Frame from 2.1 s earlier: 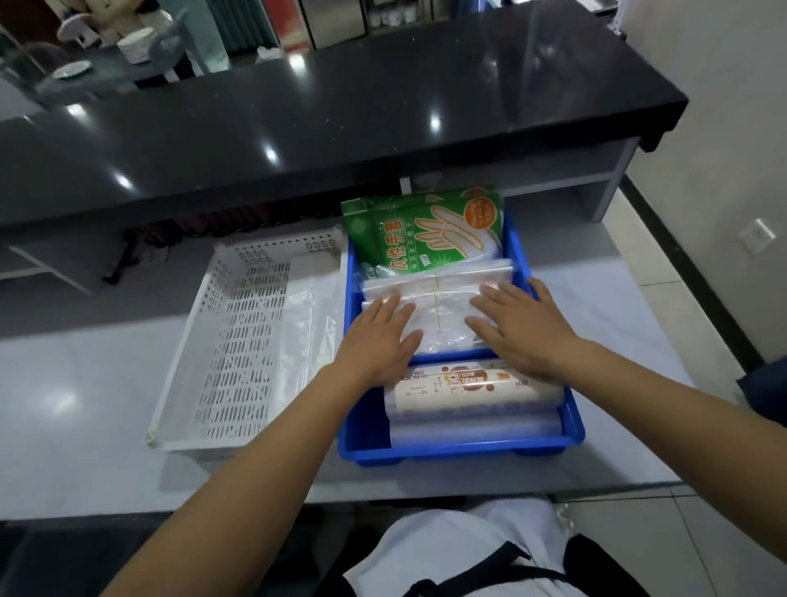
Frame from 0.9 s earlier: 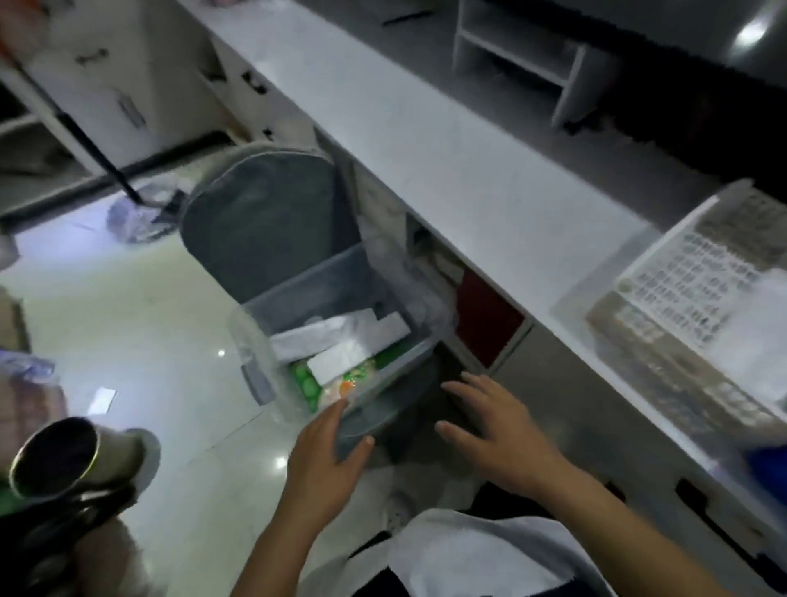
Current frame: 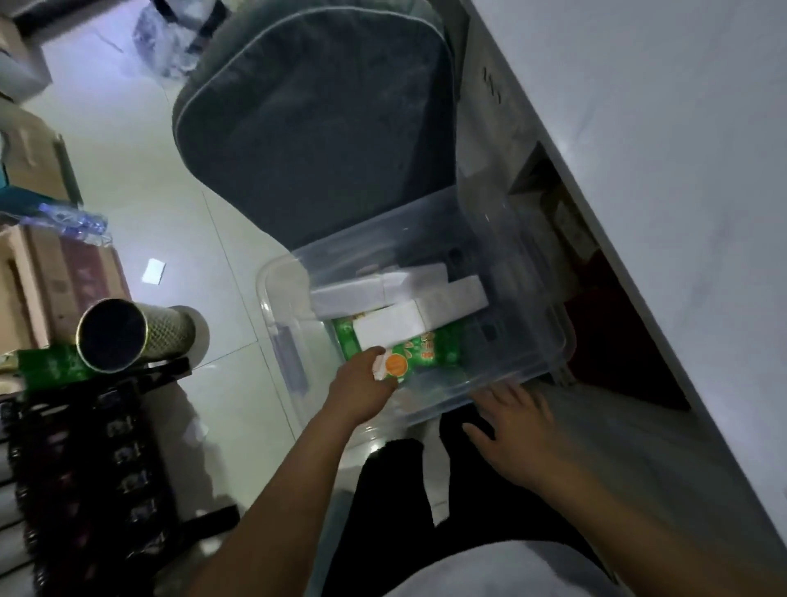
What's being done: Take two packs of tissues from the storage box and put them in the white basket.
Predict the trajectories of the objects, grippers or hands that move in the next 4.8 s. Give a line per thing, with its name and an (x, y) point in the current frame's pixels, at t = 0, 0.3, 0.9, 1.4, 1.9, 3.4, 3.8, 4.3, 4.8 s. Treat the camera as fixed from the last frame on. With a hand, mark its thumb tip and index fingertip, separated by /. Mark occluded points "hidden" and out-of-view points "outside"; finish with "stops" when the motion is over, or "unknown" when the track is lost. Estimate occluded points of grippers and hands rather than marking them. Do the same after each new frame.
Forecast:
white tissue pack with rubber band: (419, 313) (419, 313) (419, 329) (384, 364) (441, 408) (561, 513) outside outside outside
white tissue pack with rubber band: (378, 289) (378, 289) (378, 289) (378, 289) (378, 289) (392, 300) (482, 440) hidden hidden
left hand: (396, 379)/(384, 351) (389, 352)/(374, 324) (380, 344)/(383, 334) (358, 408)/(342, 387) (367, 483)/(365, 464) (371, 315)/(380, 301) (471, 498)/(482, 470) outside outside
right hand: (465, 422)/(467, 386) (470, 424)/(477, 388) (464, 417)/(470, 385) (429, 386)/(426, 382) (429, 452)/(437, 410) (556, 560)/(575, 548) outside outside outside

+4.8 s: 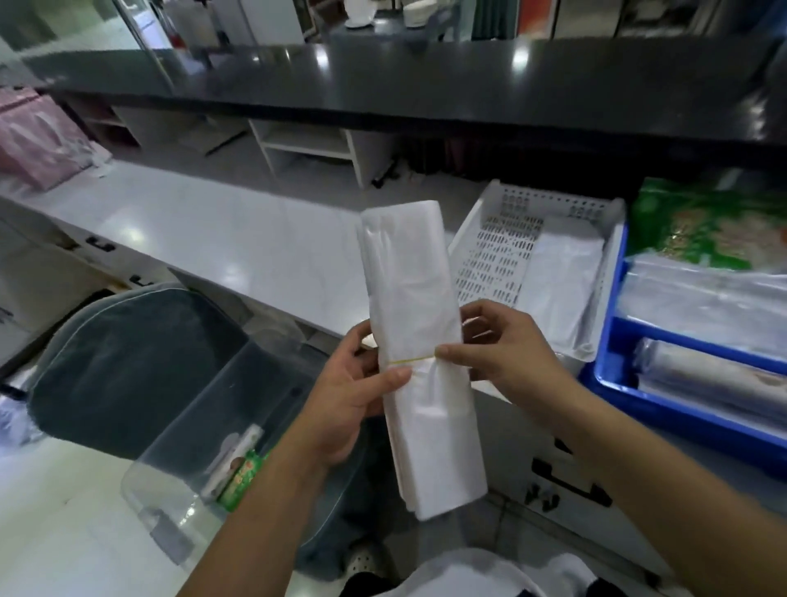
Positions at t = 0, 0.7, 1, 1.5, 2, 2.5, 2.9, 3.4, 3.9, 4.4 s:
white tissue pack with rubber band: (421, 359) (507, 298) (527, 283) (489, 259) (491, 270) (488, 267) (489, 267) (484, 263) stops
left hand: (411, 373)/(393, 325) (489, 270)/(494, 260) (487, 244)/(497, 242) (443, 249)/(455, 232) (442, 261)/(454, 231) (444, 261)/(454, 235) (445, 260)/(454, 234) (441, 257)/(449, 236) (410, 374)/(385, 331) (260, 515)/(224, 488)
right hand: (433, 353)/(445, 331) (524, 274)/(515, 272) (531, 262)/(526, 265) (494, 244)/(505, 241) (490, 258)/(503, 258) (485, 256)/(490, 246) (481, 227)/(506, 219) (483, 258)/(503, 237) (425, 366)/(429, 334) (313, 475)/(312, 435)

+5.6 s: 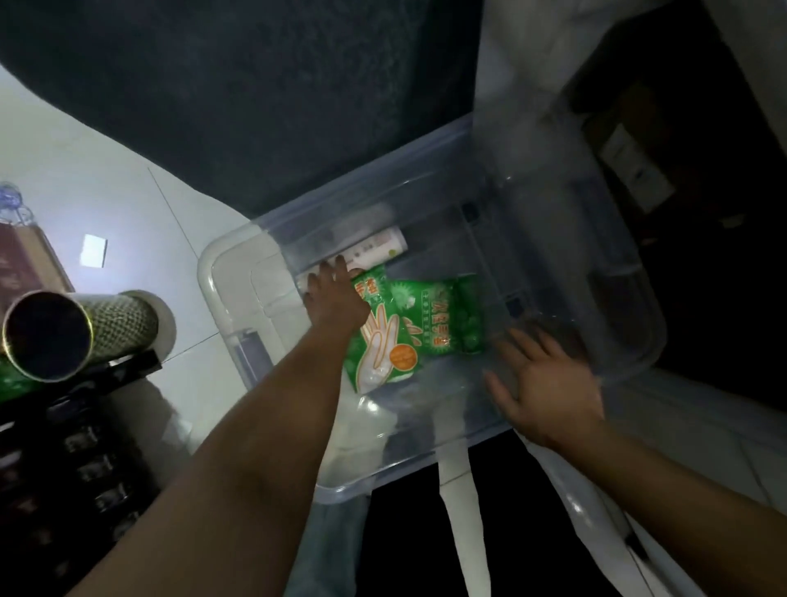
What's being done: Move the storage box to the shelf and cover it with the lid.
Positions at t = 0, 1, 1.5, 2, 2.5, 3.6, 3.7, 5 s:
clear plastic storage box: (428, 295) (428, 295) (428, 295) (422, 307) (367, 342) outside outside outside
left hand: (358, 306)/(336, 257) (415, 342)/(378, 300) (280, 344)/(212, 305) (273, 367)/(243, 353) (202, 409)/(186, 384) (355, 470)/(369, 440) (402, 502)/(418, 466) outside
right hand: (489, 374)/(502, 352) (496, 377)/(505, 358) (580, 264)/(615, 229) (572, 223)/(581, 217) (532, 268)/(525, 279) outside outside outside

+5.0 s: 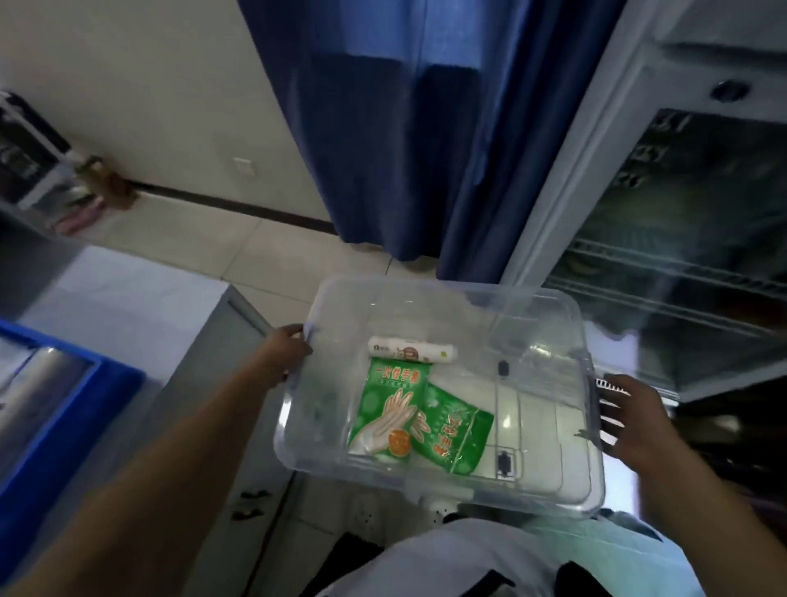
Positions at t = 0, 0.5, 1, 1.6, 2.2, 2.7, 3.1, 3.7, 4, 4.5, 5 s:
clear plastic storage box: (440, 394) (404, 317) (362, 227) (268, 166) (164, 125) (30, 120) outside outside outside outside outside
left hand: (307, 353)/(315, 333) (311, 241)/(316, 238) (263, 194)/(273, 187) (172, 202)/(172, 194) (77, 159)/(71, 159) outside outside outside outside outside outside
right hand: (598, 381)/(585, 390) (562, 353)/(547, 362) (464, 210)/(458, 218) (299, 82)/(301, 90) (183, 56)/(188, 62) (35, 61)/(47, 68) outside outside outside outside outside

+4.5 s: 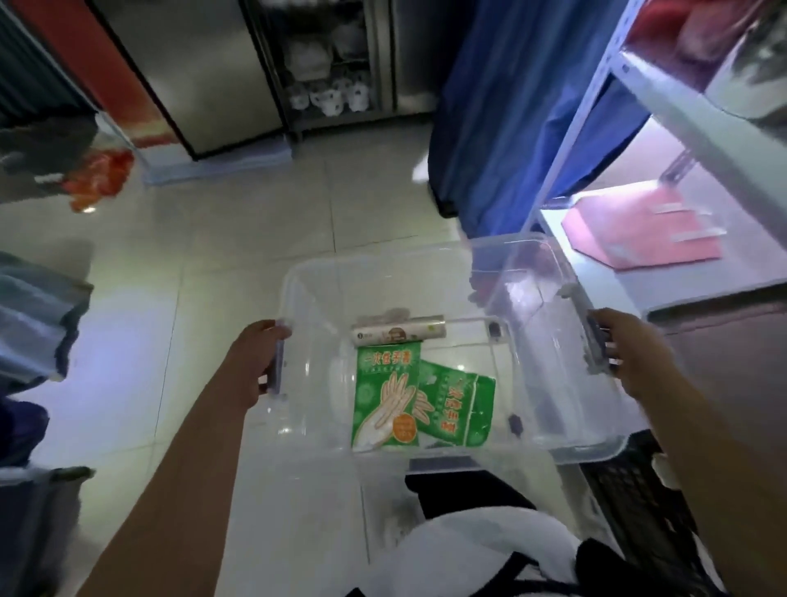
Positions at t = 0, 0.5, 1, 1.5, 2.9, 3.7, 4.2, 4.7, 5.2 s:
clear plastic storage box: (443, 357) (457, 295) (442, 323) (435, 376) stops
clear plastic lid: (552, 332) (552, 332) (552, 332) (552, 332) (522, 334) (520, 355) (460, 371) (444, 373) (444, 373)
left hand: (294, 326)/(290, 325) (372, 221)/(371, 221) (427, 250)/(420, 252) (427, 307)/(432, 309) (446, 307)/(452, 305) (471, 289)/(477, 283) (436, 306)/(435, 305) (431, 317)/(431, 312) (431, 319)/(434, 313)
right hand: (586, 320)/(587, 329) (570, 314)/(567, 326) (510, 385)/(496, 387) (465, 430)/(463, 436) (500, 388)/(503, 379) (532, 434)/(556, 442) (508, 423)/(531, 428) (457, 435)/(469, 443) (454, 435)/(460, 446)

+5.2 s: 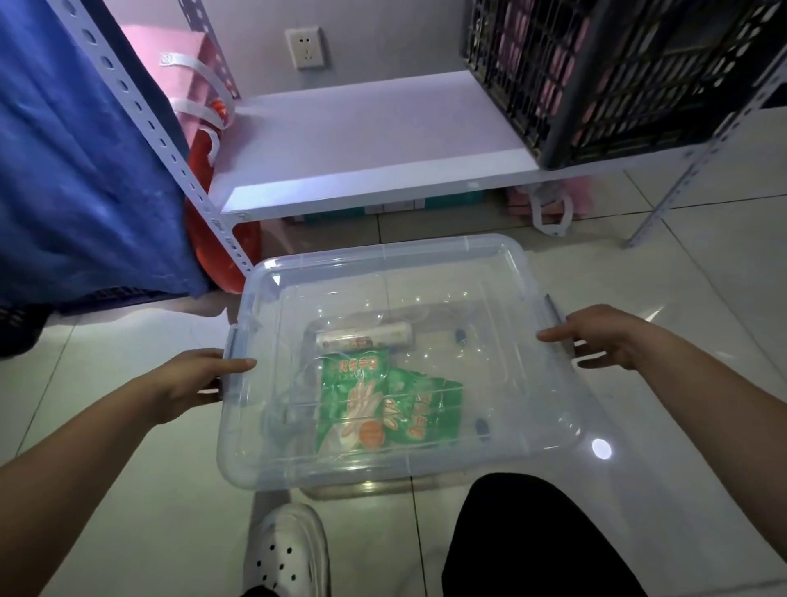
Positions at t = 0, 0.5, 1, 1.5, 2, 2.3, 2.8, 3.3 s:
clear plastic storage box: (393, 382) (393, 382) (393, 382) (402, 376) (396, 349) (393, 202) (374, 104) (366, 68)
clear plastic lid: (393, 357) (396, 352) (396, 355) (404, 357) (398, 284) (385, 113) (367, 0) outside
left hand: (256, 367)/(243, 366) (256, 358)/(240, 352) (257, 364)/(233, 368) (243, 422)/(254, 390) (162, 369)/(198, 335) (93, 224)/(146, 219) (173, 136)/(139, 80) (189, 35)/outside
right hand: (537, 346)/(551, 340) (533, 349)/(550, 338) (536, 346)/(547, 357) (557, 383)/(548, 372) (627, 309)/(610, 259) (687, 120)/(700, 49) (553, 98)/outside (524, 4)/outside

